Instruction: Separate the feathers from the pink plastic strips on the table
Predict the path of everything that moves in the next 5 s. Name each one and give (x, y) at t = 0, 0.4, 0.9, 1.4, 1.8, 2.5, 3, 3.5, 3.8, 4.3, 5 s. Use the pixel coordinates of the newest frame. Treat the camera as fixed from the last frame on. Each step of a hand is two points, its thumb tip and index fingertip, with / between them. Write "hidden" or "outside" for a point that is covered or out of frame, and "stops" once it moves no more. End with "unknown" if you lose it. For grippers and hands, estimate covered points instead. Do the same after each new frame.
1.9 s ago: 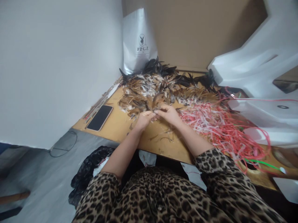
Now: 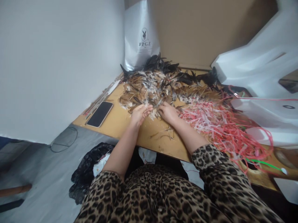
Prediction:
left hand: (148, 105)/(149, 105) (151, 107)/(151, 108) (151, 108)/(152, 108) (153, 109)/(154, 108) (154, 109)/(156, 109) (153, 109)/(154, 110) (153, 109)/(153, 109) (153, 111)/(155, 110) (153, 110)/(154, 110) (152, 110)/(152, 109) (156, 111)/(157, 111)
right hand: (160, 110)/(157, 110) (161, 107)/(159, 107) (161, 105)/(160, 102) (156, 106)/(157, 107) (156, 107)/(157, 108) (165, 103)/(165, 104) (164, 107)/(162, 106) (162, 107)/(160, 107) (163, 106)/(161, 102) (159, 107)/(157, 107) (157, 108)/(159, 109)

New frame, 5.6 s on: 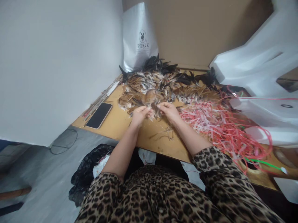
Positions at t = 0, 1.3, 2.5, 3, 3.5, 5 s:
bunch of brown feathers: (150, 100) (144, 98) (152, 102) (150, 100) (149, 101) (152, 103)
left hand: (151, 108)/(151, 110) (144, 104)/(144, 105) (154, 110)/(154, 112) (151, 108)/(151, 110) (151, 108)/(151, 109) (153, 111)/(154, 112)
right hand: (157, 106)/(158, 108) (155, 111)/(155, 112) (153, 108)/(156, 109) (158, 107)/(159, 108) (158, 115)/(159, 116) (157, 108)/(161, 110)

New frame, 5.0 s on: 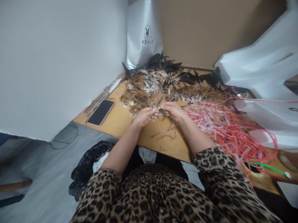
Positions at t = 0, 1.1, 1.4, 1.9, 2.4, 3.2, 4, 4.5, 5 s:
right hand: (161, 107)/(164, 109) (159, 107)/(161, 109) (158, 107)/(160, 109) (159, 106)/(161, 108) (158, 107)/(159, 108) (156, 106)/(160, 108) (156, 107)/(160, 109) (157, 109)/(158, 109) (159, 107)/(160, 108)

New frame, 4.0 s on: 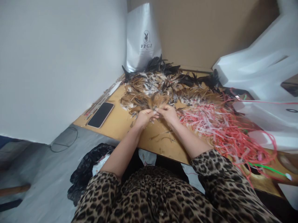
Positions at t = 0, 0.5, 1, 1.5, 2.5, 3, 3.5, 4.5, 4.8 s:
bunch of brown feathers: (155, 103) (156, 104) (156, 104) (153, 102) (154, 103) (161, 96) (159, 96) (167, 102) (167, 102)
left hand: (157, 113)/(157, 114) (158, 114)/(158, 116) (158, 113)/(158, 117) (152, 109)/(154, 108) (158, 112)/(156, 115) (158, 105)/(156, 109) (158, 105)/(158, 106) (163, 111)/(164, 112) (163, 111)/(163, 112)
right hand: (155, 109)/(159, 111) (156, 112)/(157, 112) (158, 109)/(159, 110) (156, 112)/(157, 109) (165, 116)/(164, 116) (185, 118)/(184, 120) (182, 119)/(180, 120) (188, 111)/(188, 108) (200, 109)/(198, 106)

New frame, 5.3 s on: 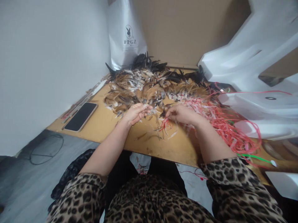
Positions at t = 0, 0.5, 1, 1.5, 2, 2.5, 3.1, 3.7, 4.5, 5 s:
bunch of brown feathers: (150, 97) (151, 98) (156, 103) (154, 101) (155, 103) (156, 103) (156, 105) (165, 107) (156, 107) (161, 103)
small tangle of pink plastic strips: (165, 124) (165, 122) (159, 124) stops
left hand: (147, 107)/(148, 108) (147, 107)/(149, 108) (152, 113)/(153, 113) (150, 111)/(150, 112) (151, 112)/(152, 113) (154, 113)/(153, 115) (155, 116)/(152, 120) (159, 116)/(157, 119) (154, 119)/(154, 123) (158, 113)/(158, 115)
right hand: (170, 118)/(167, 118) (169, 111)/(169, 111) (160, 111)/(160, 113) (168, 111)/(166, 106) (158, 111)/(157, 114) (158, 110)/(158, 113) (157, 112)/(159, 115) unknown

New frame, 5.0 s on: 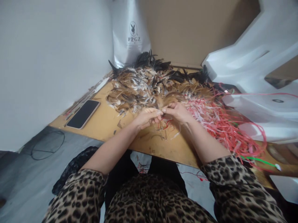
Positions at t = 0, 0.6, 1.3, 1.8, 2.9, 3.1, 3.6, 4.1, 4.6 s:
bunch of brown feathers: (165, 103) (163, 102) (158, 103) (159, 104) (157, 104) stops
left hand: (161, 113)/(162, 115) (161, 114)/(161, 116) (156, 111)/(156, 115) (159, 111)/(160, 114) (159, 115)/(157, 114) stops
right hand: (162, 110)/(162, 112) (160, 111)/(163, 112) (159, 113)/(162, 113) (158, 112)/(161, 113) (157, 111)/(158, 113) (161, 110)/(160, 109) (159, 112)/(159, 114) (159, 114)/(159, 116) (159, 114)/(156, 113)

